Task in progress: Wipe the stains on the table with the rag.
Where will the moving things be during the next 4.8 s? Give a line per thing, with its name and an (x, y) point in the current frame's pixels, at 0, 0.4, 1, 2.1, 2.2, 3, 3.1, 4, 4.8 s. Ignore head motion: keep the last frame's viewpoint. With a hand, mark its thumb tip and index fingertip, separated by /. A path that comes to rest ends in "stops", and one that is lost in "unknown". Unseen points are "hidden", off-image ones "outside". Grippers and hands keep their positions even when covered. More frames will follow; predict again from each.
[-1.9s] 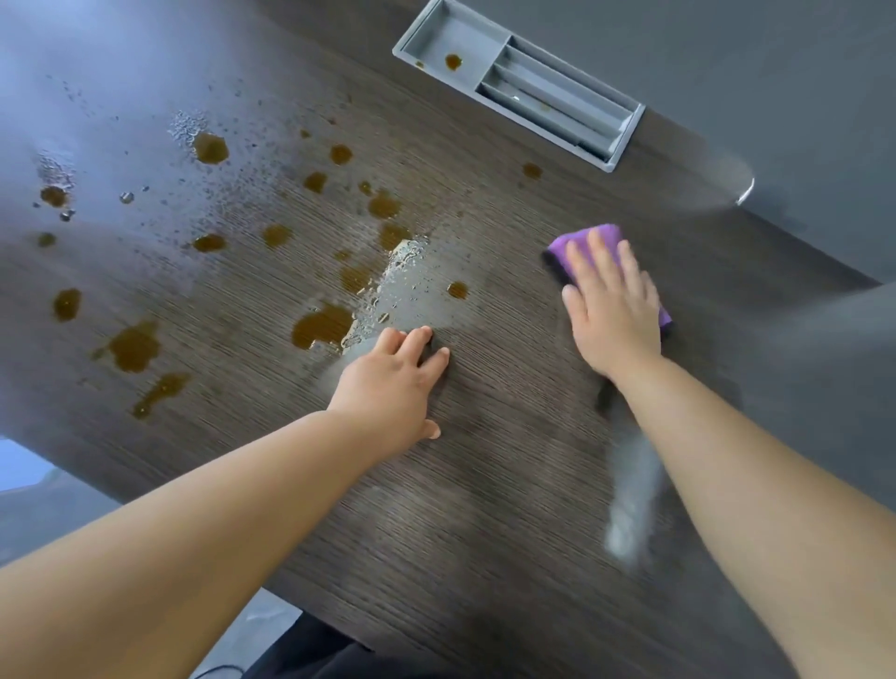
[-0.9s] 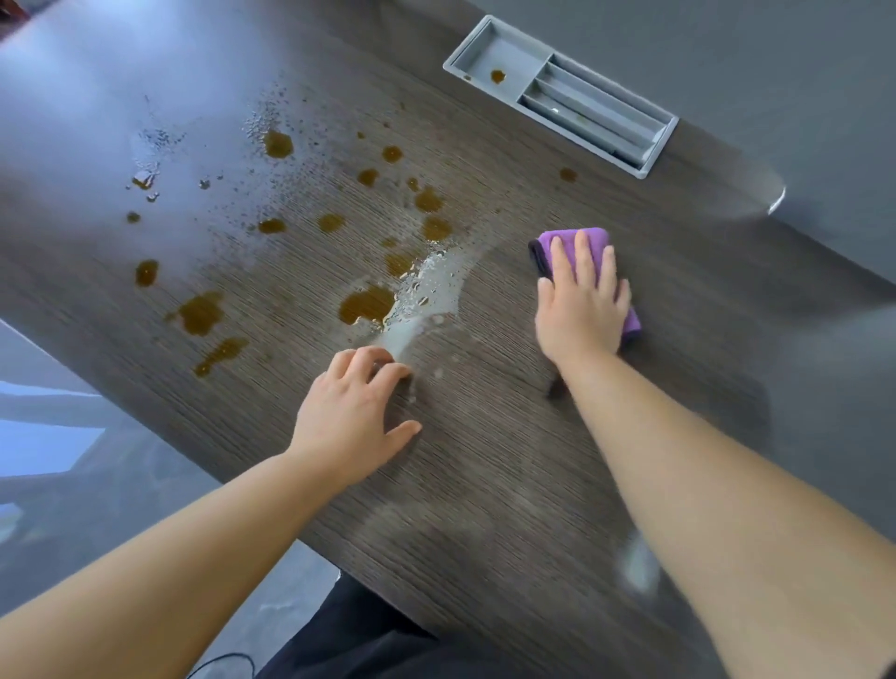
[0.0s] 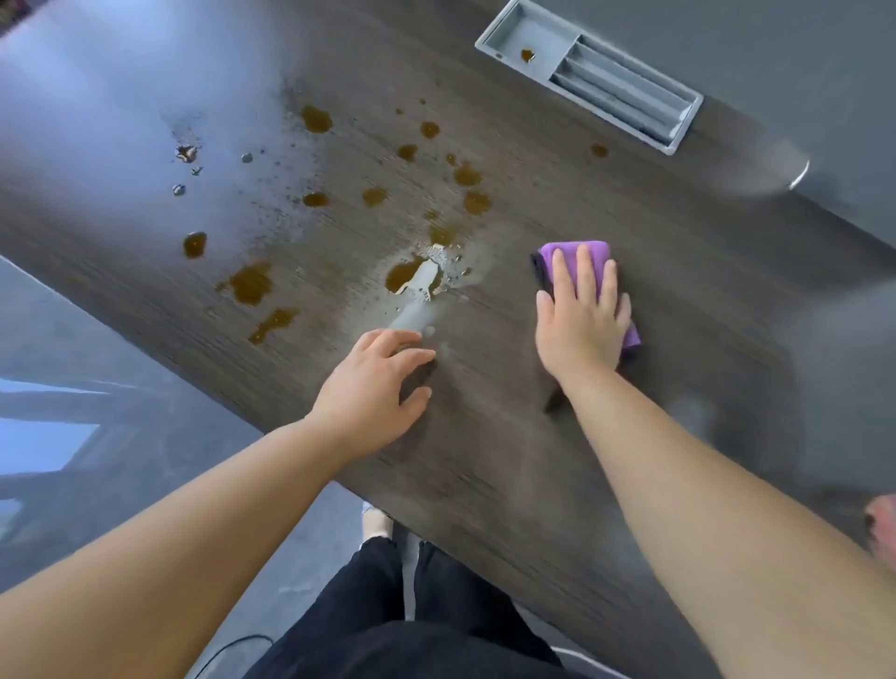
purple cleaning rag: (585, 298) (532, 310) (490, 311) (422, 332) (449, 291) (391, 370) (424, 338) (380, 309) (325, 320)
left hand: (432, 382)/(438, 343) (356, 400)/(361, 349) (350, 405)/(362, 354) (347, 405)/(363, 355) (345, 402)/(363, 354) (274, 414)/(225, 347) (274, 412)/(224, 346) (205, 413)/(221, 344) (188, 396)/(178, 322)
right hand: (544, 288)/(563, 248) (489, 316)/(495, 273) (437, 304)/(461, 260) (388, 363)/(375, 321) (413, 313)/(405, 271) (362, 408)/(341, 366) (392, 366)/(376, 323) (344, 323)/(335, 280) (300, 365)/(276, 325)

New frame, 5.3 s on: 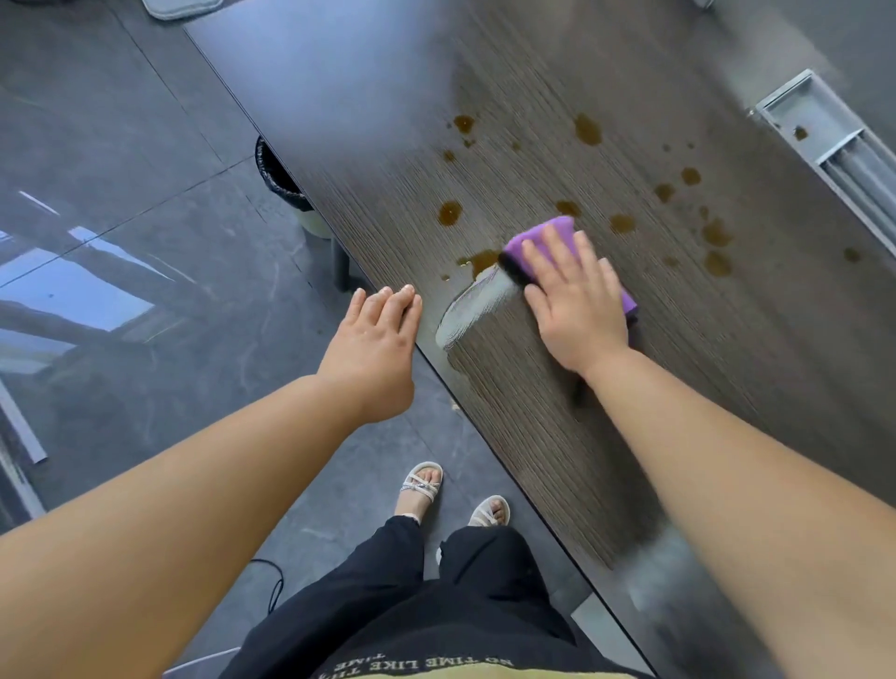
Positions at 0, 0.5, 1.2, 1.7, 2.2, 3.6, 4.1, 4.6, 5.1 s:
purple cleaning rag: (567, 276) (545, 261) (543, 349) (606, 376) (658, 346) (652, 229) (610, 207) (627, 253) (654, 285)
left hand: (407, 362)/(417, 282) (413, 371)/(418, 283) (412, 370)/(417, 286) (421, 336)/(421, 287) (476, 329)/(488, 293) (552, 315)/(539, 247) (552, 315)/(538, 246) (549, 321)/(535, 254) (588, 295)/(573, 247)
right hand: (527, 281)/(527, 239) (499, 259)/(510, 214) (514, 382)/(488, 343) (565, 391)/(554, 350) (618, 335)/(632, 294) (612, 223)/(628, 186) (569, 213)/(575, 170) (585, 256)/(592, 216) (612, 288)/(618, 247)

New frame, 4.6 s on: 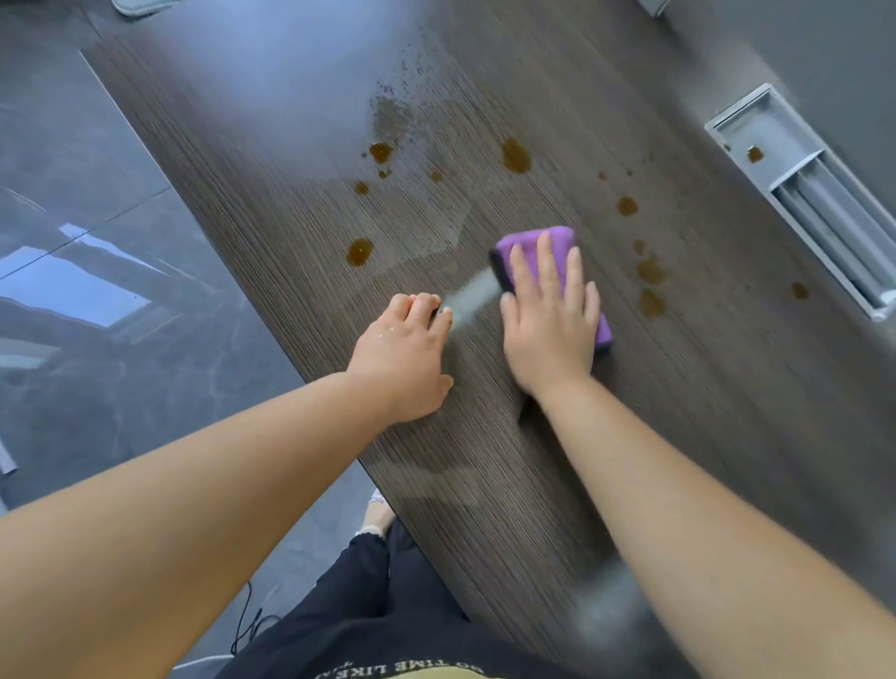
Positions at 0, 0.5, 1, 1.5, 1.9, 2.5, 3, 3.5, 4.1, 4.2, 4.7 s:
purple cleaning rag: (552, 293) (580, 328) (647, 310) (695, 321) (737, 351) (673, 298) (641, 280) (629, 248) (666, 219) (703, 210) (657, 213)
left hand: (461, 369)/(450, 295) (500, 343)/(490, 289) (543, 352)/(529, 298) (554, 385)/(526, 312) (572, 344)/(565, 274) (546, 330)/(564, 234) stops
right hand: (507, 296)/(518, 252) (535, 331)/(544, 285) (605, 308)/(621, 263) (651, 300)/(684, 263) (706, 324)/(742, 293) (636, 267)/(676, 244) (595, 272)/(619, 238) (580, 248)/(599, 208) (625, 220)/(635, 188) (668, 185)/(701, 158) (614, 191)/(647, 161)

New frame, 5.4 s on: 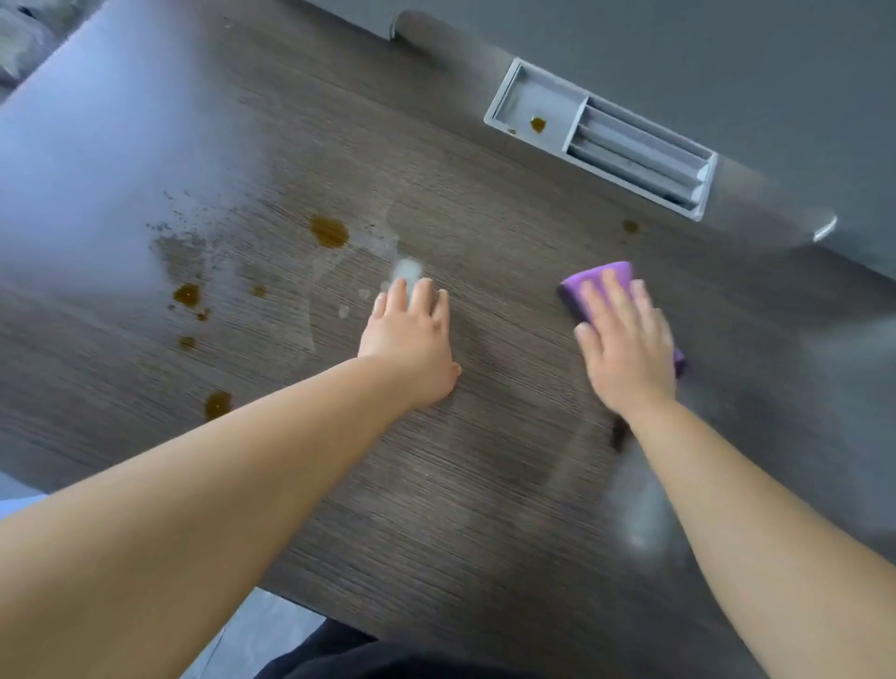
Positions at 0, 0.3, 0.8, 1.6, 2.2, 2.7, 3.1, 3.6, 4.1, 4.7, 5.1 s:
purple cleaning rag: (620, 321) (588, 334) (590, 287) (656, 257) (620, 305) (543, 343) (443, 339) (361, 376) (342, 412) (303, 371) (324, 368)
left hand: (467, 361)/(441, 286) (531, 373)/(510, 268) (514, 376)/(502, 265) (514, 379)/(501, 265) (511, 378)/(500, 268) (439, 390)/(387, 316) (388, 429)/(343, 364) (223, 454)/(156, 413) (186, 520)/(96, 419) (186, 522)/(95, 418) (180, 526)/(97, 417)
right hand: (577, 326)/(583, 287) (544, 352)/(544, 306) (544, 300)/(551, 255) (612, 235)/(645, 206) (577, 320)/(580, 278) (510, 379)/(493, 336) (402, 384)/(389, 329) (334, 423)/(310, 380) (323, 460)/(287, 423) (250, 390)/(262, 333) (278, 392)/(285, 336)

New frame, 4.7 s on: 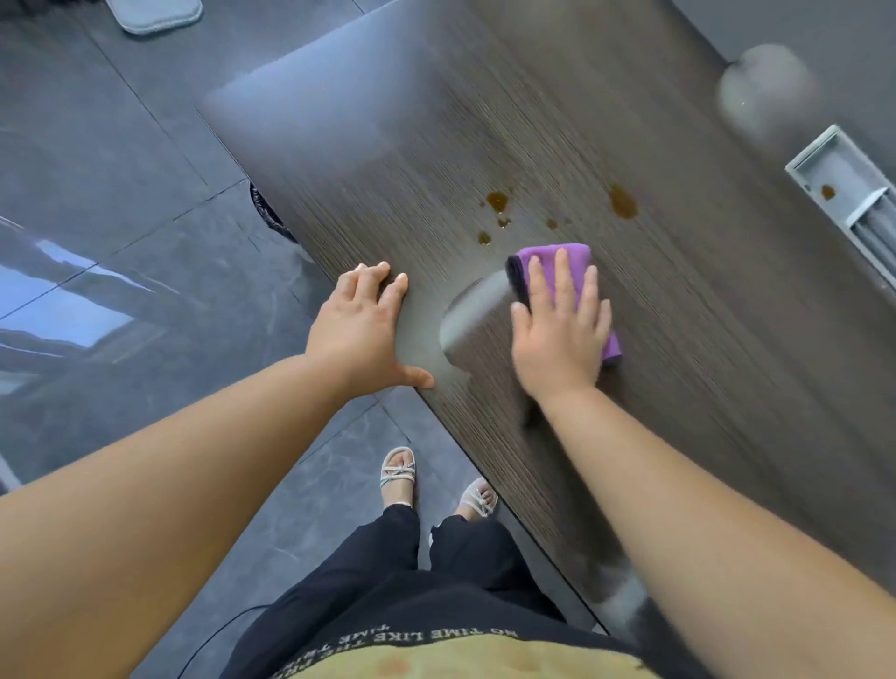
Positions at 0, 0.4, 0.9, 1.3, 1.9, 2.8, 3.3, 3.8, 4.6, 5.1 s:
purple cleaning rag: (564, 305) (585, 311) (563, 292) (546, 263) (478, 241) (483, 270) (567, 303) (634, 260) (579, 212) (559, 176)
left hand: (439, 377)/(402, 263) (431, 378)/(403, 262) (419, 311)/(405, 258) (412, 296)/(396, 209) (413, 290)/(395, 203) (412, 294)/(395, 206) (468, 239)/(464, 204) (523, 293)/(497, 193) stops
right hand: (519, 300)/(538, 259) (543, 312)/(555, 270) (517, 285)/(539, 247) (503, 265)/(515, 227) (436, 270)/(432, 225) (449, 308)/(434, 265) (532, 337)/(517, 293) (597, 283)/(588, 241) (534, 235)/(535, 195) (522, 203)/(511, 171)

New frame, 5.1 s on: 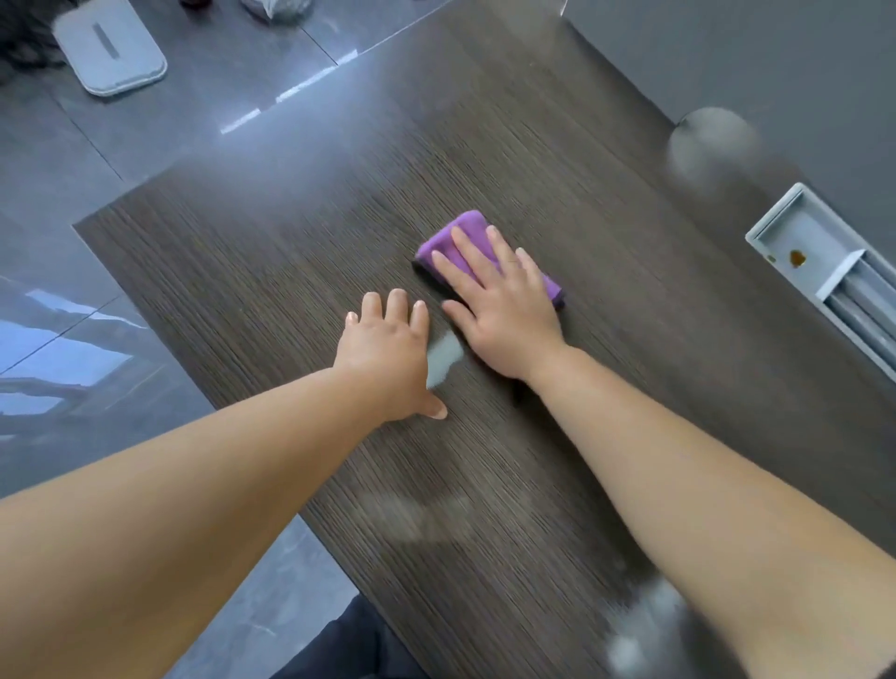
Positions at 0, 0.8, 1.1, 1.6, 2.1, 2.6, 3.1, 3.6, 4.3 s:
purple cleaning rag: (486, 272) (567, 220) (684, 286) (717, 279) (682, 210) (666, 251) (681, 309) (735, 275) (814, 339)
left hand: (450, 411)/(417, 296) (447, 345)/(431, 291) (553, 338)/(539, 282) (557, 368)/(550, 277) (556, 370)/(548, 280) (567, 367)/(549, 283) (607, 300)/(607, 263) (639, 336)/(645, 258) (694, 332)/(710, 240)
right hand: (443, 306)/(435, 265) (521, 209)/(546, 170) (638, 279)/(656, 240) (672, 259)/(704, 227) (633, 194)/(663, 161) (615, 241)/(645, 206) (630, 311)/(656, 268) (688, 248)/(727, 223) (772, 310)/(817, 287)

